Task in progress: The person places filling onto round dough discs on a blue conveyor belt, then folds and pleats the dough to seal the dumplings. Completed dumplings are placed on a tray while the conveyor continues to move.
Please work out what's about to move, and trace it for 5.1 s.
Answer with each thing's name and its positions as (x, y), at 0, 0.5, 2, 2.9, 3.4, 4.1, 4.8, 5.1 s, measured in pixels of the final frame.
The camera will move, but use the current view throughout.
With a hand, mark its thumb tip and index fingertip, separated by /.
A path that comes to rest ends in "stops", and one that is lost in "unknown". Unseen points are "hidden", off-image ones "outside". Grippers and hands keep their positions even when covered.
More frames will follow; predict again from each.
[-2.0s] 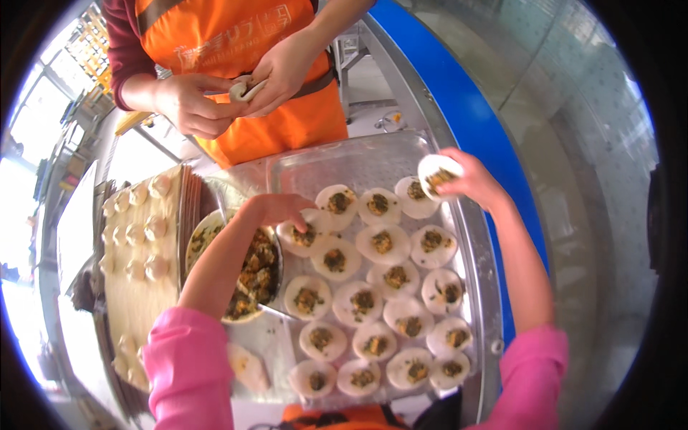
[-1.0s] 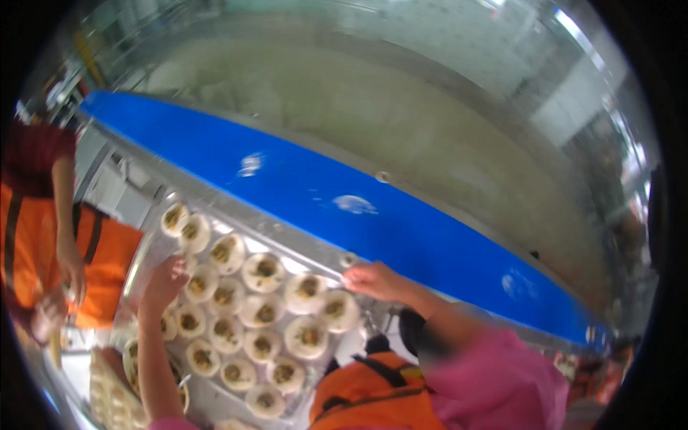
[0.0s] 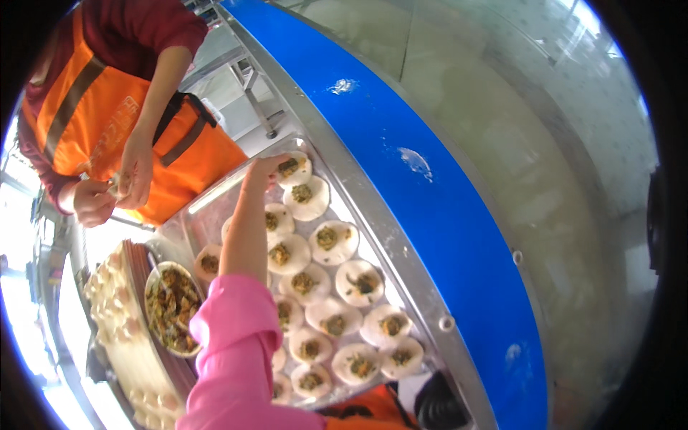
round dough disc with filling: (292, 169) (288, 155) hidden hidden (291, 236) stops
round dough disc with filling: hidden hidden (538, 420) (529, 412) (543, 417) (398, 380) (240, 295) (240, 295)
left hand: (287, 154)/(281, 164) (292, 154)/(286, 144) (546, 346)/(545, 337) (533, 419)/(531, 409) (541, 427)/(545, 413) (397, 413)/(392, 362) (213, 267)/(217, 263) (222, 309)/(230, 277)
right hand: (476, 393)/(474, 395) (474, 391)/(472, 395) (540, 424)/(551, 416) (534, 415)/(539, 410) (543, 421)/(545, 418) (432, 377)/(427, 362) (300, 287)/(295, 274) (447, 428)/(446, 422)

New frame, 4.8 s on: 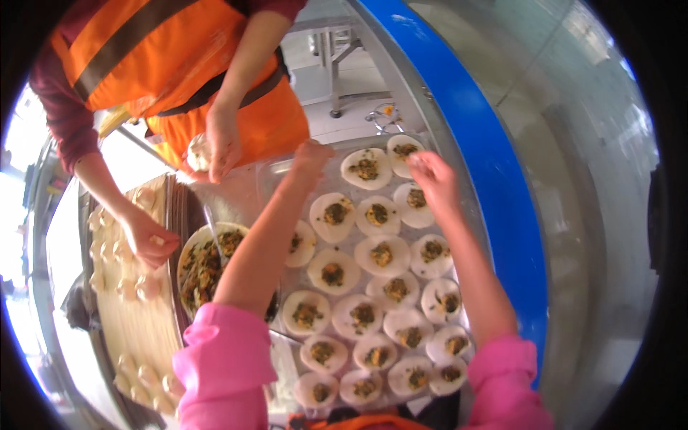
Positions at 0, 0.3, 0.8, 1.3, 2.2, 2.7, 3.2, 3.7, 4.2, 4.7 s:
round dough disc with filling: hidden outside outside outside (527, 391) (526, 357) (402, 223) (280, 189) (279, 193) hidden
left hand: (335, 151)/(333, 152) (377, 156)/(375, 148) (520, 398)/(520, 392) outside/(515, 426) (510, 380)/(517, 365) (511, 348)/(522, 334) (391, 219)/(398, 191) (273, 192)/(271, 188) (290, 155)/(293, 144) (562, 359)/(559, 350)
right hand: (413, 172)/(413, 164) (469, 329)/(468, 325) outside (506, 428)/(508, 428) (514, 390)/(517, 386) (528, 356)/(528, 348) (418, 207)/(412, 189) (297, 173)/(293, 166) (452, 336)/(449, 328) (536, 422)/(537, 419)

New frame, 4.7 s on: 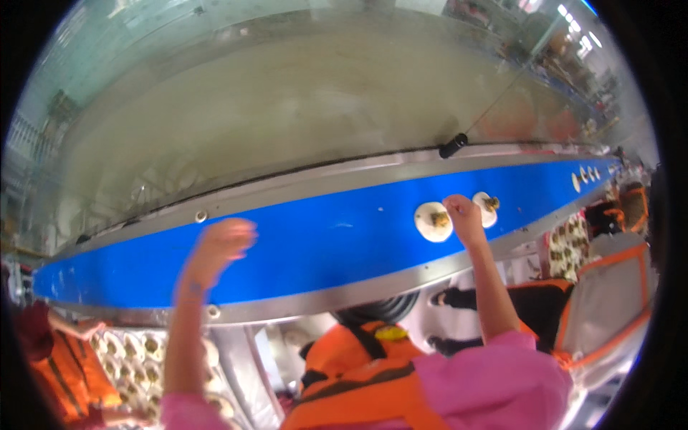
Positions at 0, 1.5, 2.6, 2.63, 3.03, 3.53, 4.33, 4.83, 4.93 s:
round dough disc with filling: (434, 221) (382, 329) (373, 332) stops
round dough disc with filling: (485, 209) (485, 209) (373, 229) (370, 229) (309, 286) (318, 336) (490, 286) stops
round dough disc with filling: (576, 182) (576, 182) (576, 182) (576, 182) (576, 182) (576, 182) (550, 190) (542, 194) (537, 196)
left hand: (242, 243)/(247, 232) (391, 330)/(371, 316) (380, 231)/(354, 227) (377, 232)/(349, 226) (317, 292)/(284, 273) (322, 337)/(302, 335) (499, 211)/(487, 205) (505, 215)/(496, 212) (504, 221)/(493, 219)
right hand: (443, 210)/(440, 206) (387, 314)/(381, 309) (382, 207)/(375, 200) (374, 207)/(366, 201) (318, 268)/(310, 264) (322, 331)/(315, 327) (519, 209)/(514, 200) (511, 206)/(502, 197) (509, 205)/(500, 199)

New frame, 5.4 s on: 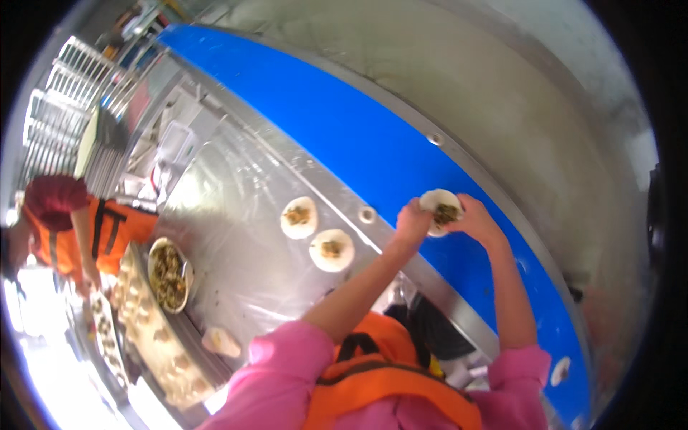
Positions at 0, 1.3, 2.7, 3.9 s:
round dough disc with filling: (440, 212) (264, 204) stops
round dough disc with filling: (560, 371) (531, 304) (301, 182) (231, 196)
left hand: (425, 210)/(422, 203) (488, 259)/(490, 247) (295, 182)/(294, 174) (233, 163)/(229, 163)
right hand: (442, 226)/(448, 204) (555, 288)/(557, 285) (311, 187)/(309, 170) (521, 303)/(524, 298)

